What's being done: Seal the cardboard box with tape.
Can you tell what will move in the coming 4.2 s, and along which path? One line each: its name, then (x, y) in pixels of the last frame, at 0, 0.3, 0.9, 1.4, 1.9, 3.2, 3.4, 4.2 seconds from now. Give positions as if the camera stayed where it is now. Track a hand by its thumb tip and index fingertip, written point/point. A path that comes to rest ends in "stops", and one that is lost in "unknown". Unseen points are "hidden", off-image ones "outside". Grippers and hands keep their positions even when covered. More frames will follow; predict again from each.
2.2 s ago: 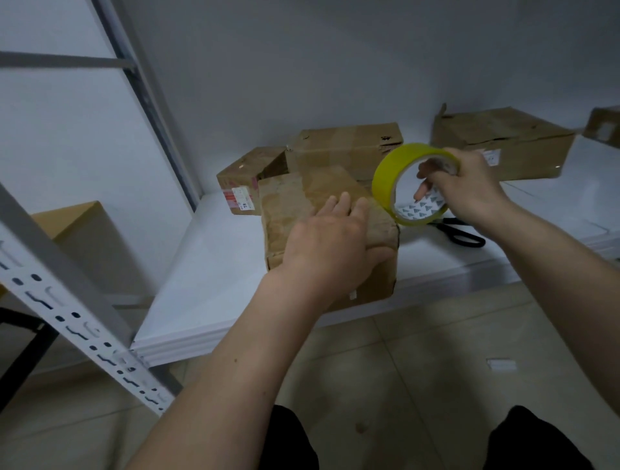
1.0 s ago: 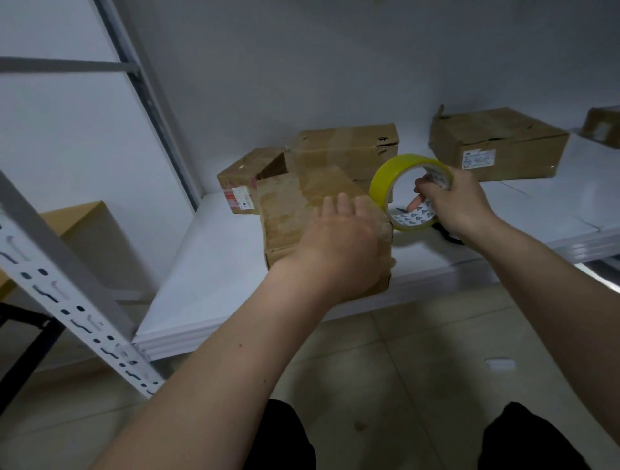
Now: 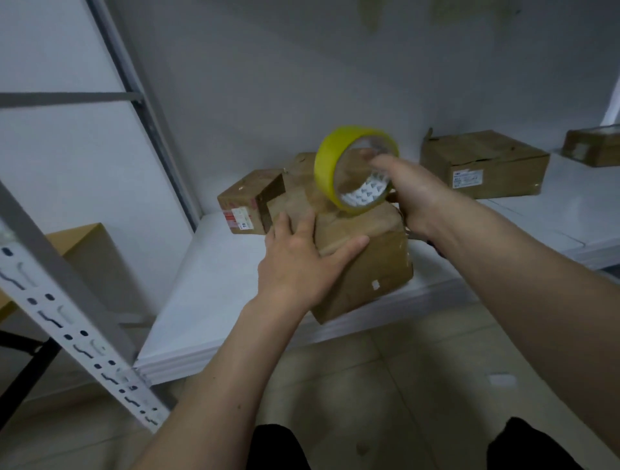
brown cardboard box: (344, 250) (349, 249) (341, 246) (362, 232) (366, 232) (358, 228) stops
yellow tape roll: (356, 169) (413, 173) (413, 183) (321, 162) (362, 151) (409, 149) (412, 149) (433, 180)
left hand: (367, 239)/(315, 210) (375, 245)/(332, 202) (352, 247)/(336, 204) (349, 203)/(316, 176) (344, 202)/(322, 174) (393, 197)/(335, 164) (391, 198)/(335, 160) (390, 203)/(362, 169)
right hand: (366, 162)/(358, 170) (403, 191)/(392, 198) (385, 204)/(367, 218) (339, 156)/(350, 161) (382, 151)/(386, 174) (410, 157)/(407, 165) (412, 151)/(406, 163) (418, 199)/(411, 199)

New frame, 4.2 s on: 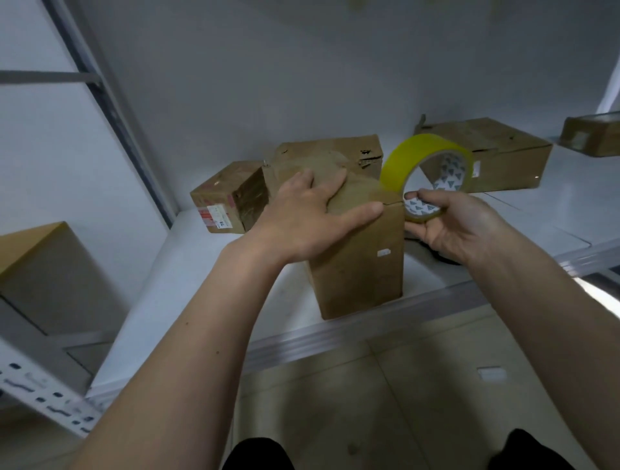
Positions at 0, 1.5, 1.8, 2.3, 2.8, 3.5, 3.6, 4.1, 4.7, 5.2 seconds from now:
brown cardboard box: (344, 235) (333, 252) (336, 251) (339, 250) (337, 248) (339, 248) (340, 248) stops
yellow tape roll: (427, 176) (283, 195) (329, 182) (332, 186) (363, 177) (381, 172) (385, 172) (415, 174) (429, 175) (436, 200)
left hand: (380, 206)/(348, 165) (303, 236)/(293, 199) (300, 240)/(284, 212) (297, 236)/(290, 198) (297, 236)/(287, 201) (367, 236)/(309, 171) (368, 238)/(308, 167) (371, 238)/(309, 173) (372, 238)/(313, 180) (372, 240)/(314, 182)
right hand: (410, 198)/(403, 198) (307, 194)/(321, 219) (340, 180)/(337, 192) (342, 185)/(344, 200) (380, 178)/(373, 188) (384, 177)/(380, 187) (389, 166)/(385, 181) (417, 171)/(414, 182) (431, 175)/(424, 173) (430, 207)/(428, 205)

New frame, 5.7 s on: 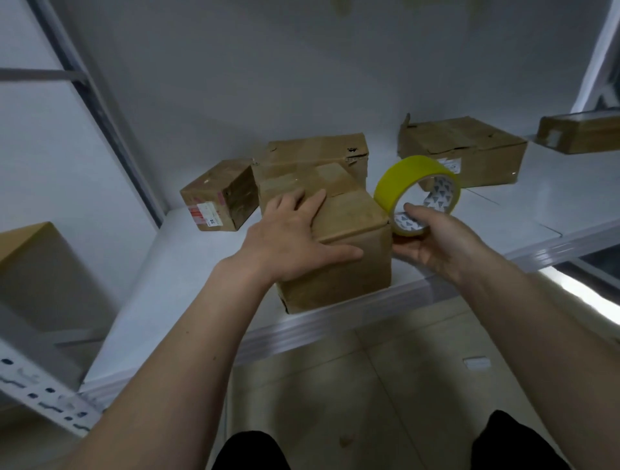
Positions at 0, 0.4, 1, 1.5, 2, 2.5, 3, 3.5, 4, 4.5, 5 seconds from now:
brown cardboard box: (327, 237) (302, 227) (282, 234) (280, 244) (286, 245) (293, 241) (296, 246) stops
yellow tape roll: (417, 195) (352, 144) (313, 158) (338, 153) (341, 141) (327, 132) stops
black-handled scissors: (416, 237) (416, 237) (416, 237) (416, 237) (416, 237) (416, 237) (412, 234) (415, 236) (450, 184) (443, 209) (400, 193)
left hand: (361, 250)/(326, 184) (313, 230)/(265, 183) (322, 206)/(302, 178) (342, 208)/(284, 214) (364, 197)/(328, 142) (356, 177)/(347, 156) (355, 173)/(341, 153) (346, 179)/(337, 150) (346, 183)/(331, 142) (358, 179)/(329, 140) (357, 191)/(334, 139)
right hand: (397, 208)/(393, 213) (350, 170)/(339, 183) (304, 158)/(297, 163) (322, 164)/(319, 167) (330, 141)/(319, 139) (334, 118)/(322, 111) (417, 241)/(433, 246) (420, 246)/(437, 242) (423, 227)/(414, 204) (442, 252)/(412, 214) (402, 232)/(381, 204)

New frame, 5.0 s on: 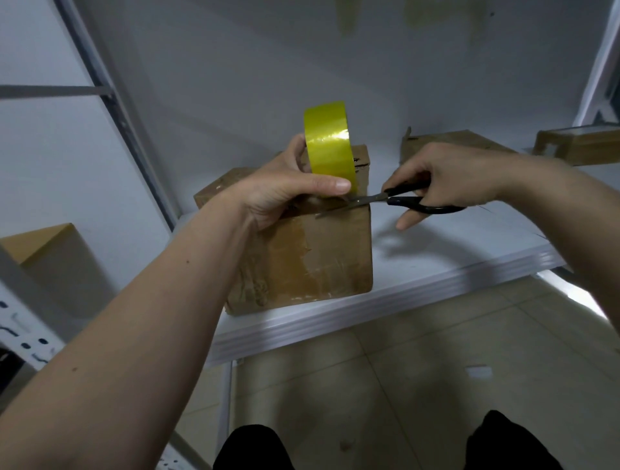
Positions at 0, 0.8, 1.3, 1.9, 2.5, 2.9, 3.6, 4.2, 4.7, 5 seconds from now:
brown cardboard box: (298, 247) (298, 247) (298, 247) (300, 246) (290, 247) (289, 250) (306, 234) (304, 248) (303, 242) (315, 237)
yellow tape roll: (329, 148) (295, 125) (257, 120) (252, 122) (148, 146) (143, 183) (135, 171) (159, 176) (166, 207) (180, 161)
black-handled scissors: (389, 198) (379, 180) (416, 239) (388, 259) stops
left hand: (353, 196)/(335, 151) (328, 150)/(322, 130) (281, 128)/(278, 123) (277, 125)/(273, 122) (179, 145)/(163, 142) (164, 163)/(162, 180) (132, 161)/(169, 153) (189, 174)/(179, 170) (178, 186)/(194, 198) (187, 147)/(215, 147)
right hand: (393, 232)/(377, 208) (377, 218)/(371, 185) (401, 261)/(432, 246) (323, 216)/(315, 189) (337, 186)/(330, 173) (354, 172)/(334, 195) (359, 196)/(348, 180) (369, 193)/(359, 184) (367, 199)/(360, 197) (349, 194)/(352, 200)

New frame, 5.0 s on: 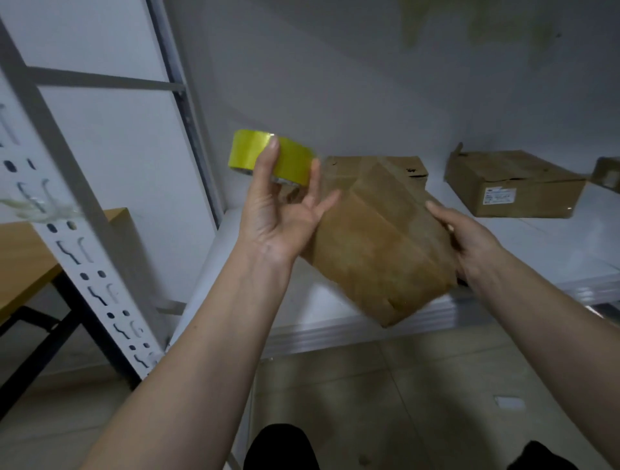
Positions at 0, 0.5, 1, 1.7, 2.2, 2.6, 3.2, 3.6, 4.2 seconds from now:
brown cardboard box: (380, 242) (381, 259) (407, 235) (418, 224) (418, 224) (418, 224) (390, 229) (364, 233) (360, 235)
yellow tape roll: (272, 157) (298, 158) (290, 169) (296, 214) (307, 201) (333, 175) (314, 151) (336, 125) (419, 118)
left hand: (289, 143)/(300, 147) (327, 158)/(323, 159) (323, 169)/(303, 171) (329, 238)/(299, 205) (330, 229)/(310, 197) (364, 202)/(370, 192) (341, 179)/(338, 180) (351, 146)/(345, 153) (365, 160)/(374, 158)
right hand: (419, 203)/(416, 210) (418, 177)/(420, 158) (432, 190)/(420, 196) (315, 252)/(313, 247) (320, 247)/(326, 245) (367, 219)/(359, 219) (397, 233)/(398, 219) (385, 222)/(392, 219) (432, 103)/(424, 98)

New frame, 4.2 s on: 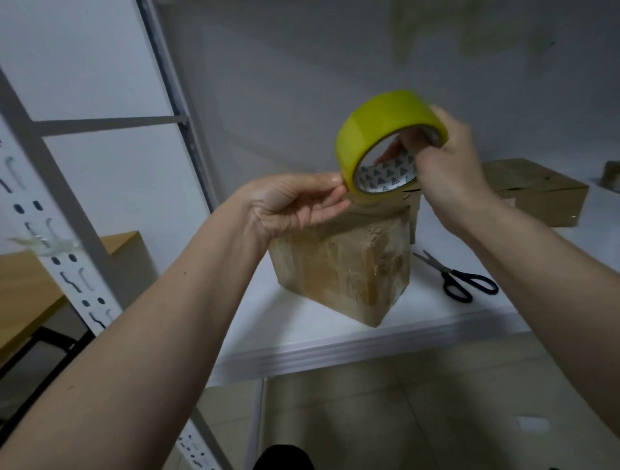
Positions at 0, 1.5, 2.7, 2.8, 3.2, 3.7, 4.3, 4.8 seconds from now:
brown cardboard box: (341, 257) (348, 259) (338, 254) (336, 254) (335, 254) (334, 256) (331, 247) (318, 230)
yellow tape roll: (390, 143) (440, 211) (428, 230) (427, 232) (428, 230) (434, 261) (422, 273) (387, 224)
left hand: (342, 184)/(350, 183) (360, 199)/(363, 199) (371, 257)/(369, 232) (376, 262)/(368, 230) (387, 258)/(354, 226) (383, 291)/(368, 212) (383, 224)/(347, 207) (333, 182)/(310, 183)
right hand: (404, 128)/(392, 125) (449, 186)/(445, 180) (437, 209)/(433, 201) (437, 211)/(433, 205) (438, 208)/(436, 208) (451, 243)/(449, 247) (438, 259)/(438, 254) (363, 235)/(366, 241)

